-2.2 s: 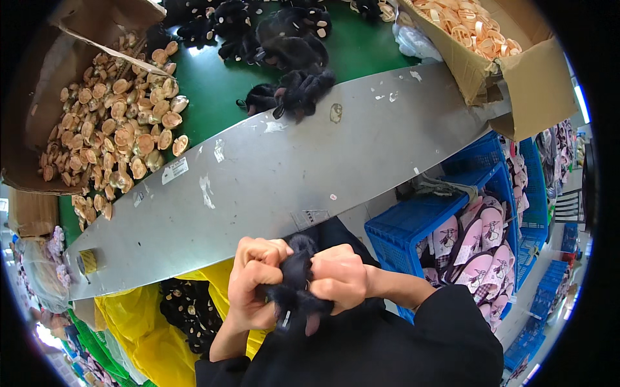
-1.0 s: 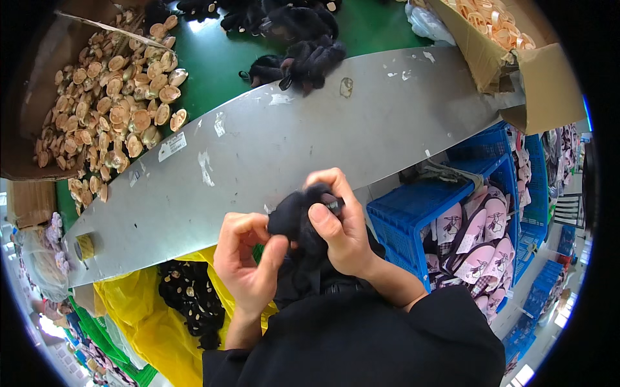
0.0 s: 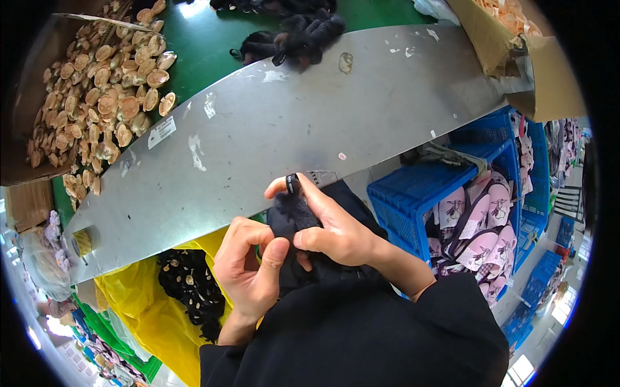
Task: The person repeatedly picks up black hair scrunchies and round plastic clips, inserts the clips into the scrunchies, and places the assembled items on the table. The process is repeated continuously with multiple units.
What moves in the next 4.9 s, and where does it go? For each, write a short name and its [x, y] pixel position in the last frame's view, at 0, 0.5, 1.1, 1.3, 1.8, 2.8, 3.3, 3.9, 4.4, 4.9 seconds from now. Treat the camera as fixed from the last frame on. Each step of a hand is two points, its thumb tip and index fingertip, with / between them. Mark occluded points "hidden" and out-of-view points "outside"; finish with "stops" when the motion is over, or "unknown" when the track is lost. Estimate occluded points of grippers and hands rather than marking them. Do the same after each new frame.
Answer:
black furry scrunchie: [291, 221] [291, 227] [290, 230] [287, 228] [284, 224] [269, 208] [236, 197] [239, 198] [242, 199] [250, 185]
bunch of round cream plastic clips: hidden hidden hidden hidden hidden hidden outside outside outside [361, 5]
black furry scrunchie with cream tabs: outside outside outside outside outside outside outside outside [389, 3] [400, 14]
left hand: [290, 240]/[274, 245] [287, 241]/[274, 249] [277, 229]/[266, 238] [274, 226]/[265, 235] [264, 223]/[260, 230] [255, 221]/[240, 201] [229, 202]/[214, 199] [231, 224]/[211, 220] [234, 207]/[219, 200] [247, 194]/[230, 186]
right hand: [295, 239]/[271, 194] [296, 238]/[272, 213] [291, 258]/[269, 214] [291, 259]/[267, 216] [288, 245]/[266, 209] [359, 137]/[344, 132] outside outside outside outside

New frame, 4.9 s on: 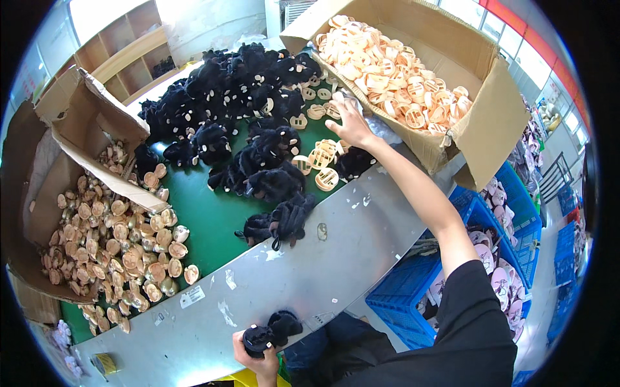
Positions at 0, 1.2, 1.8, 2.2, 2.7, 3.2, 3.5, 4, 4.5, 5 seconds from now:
black furry scrunchie: [271, 332] hidden hidden hidden hidden [278, 334] [270, 336] [271, 341] [264, 368] [261, 366]
round slotted cream plastic clip: hidden hidden hidden hidden [271, 85] [294, 114] [307, 123] [287, 237] [275, 360] [269, 360]
left hand: [271, 339]/[255, 334] [264, 345]/[246, 342] [267, 353]/[248, 352] [268, 349]/[252, 348] [272, 366]/[255, 362] [269, 348]/[250, 342] [269, 342]/[252, 335] [260, 346]/[258, 333] [290, 356]/[268, 345] [281, 357]/[257, 358]
right hand: [327, 124]/[333, 103] [317, 92]/[326, 73] [329, 93]/[332, 82] [311, 105]/[306, 96] [268, 93]/[274, 81] [304, 126]/[295, 115] [300, 129]/[307, 114] [287, 248]/[277, 212] [286, 377]/[253, 353] [288, 367]/[259, 368]

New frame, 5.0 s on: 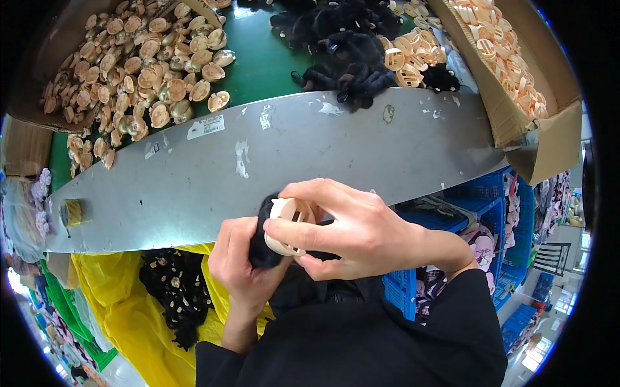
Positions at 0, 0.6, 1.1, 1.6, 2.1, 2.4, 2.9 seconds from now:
black furry scrunchie: [263, 237] [271, 250] [280, 238] [279, 223] [276, 198] [281, 190] [270, 207]
round slotted cream plastic clip: [289, 226] [301, 243] [306, 231] [306, 221] [303, 206] [301, 207] hidden
left hand: [295, 233]/[265, 223] [301, 245]/[295, 221] [316, 229]/[278, 214] [288, 225]/[264, 204] [268, 211]/[275, 198] [281, 206]/[273, 212] [282, 212]/[276, 220]
right hand: [304, 249]/[274, 233] [308, 238]/[271, 230] [311, 227]/[297, 207] [300, 169]/[305, 203] [290, 213]/[324, 213] [286, 205]/[322, 220] [289, 190]/[283, 188]

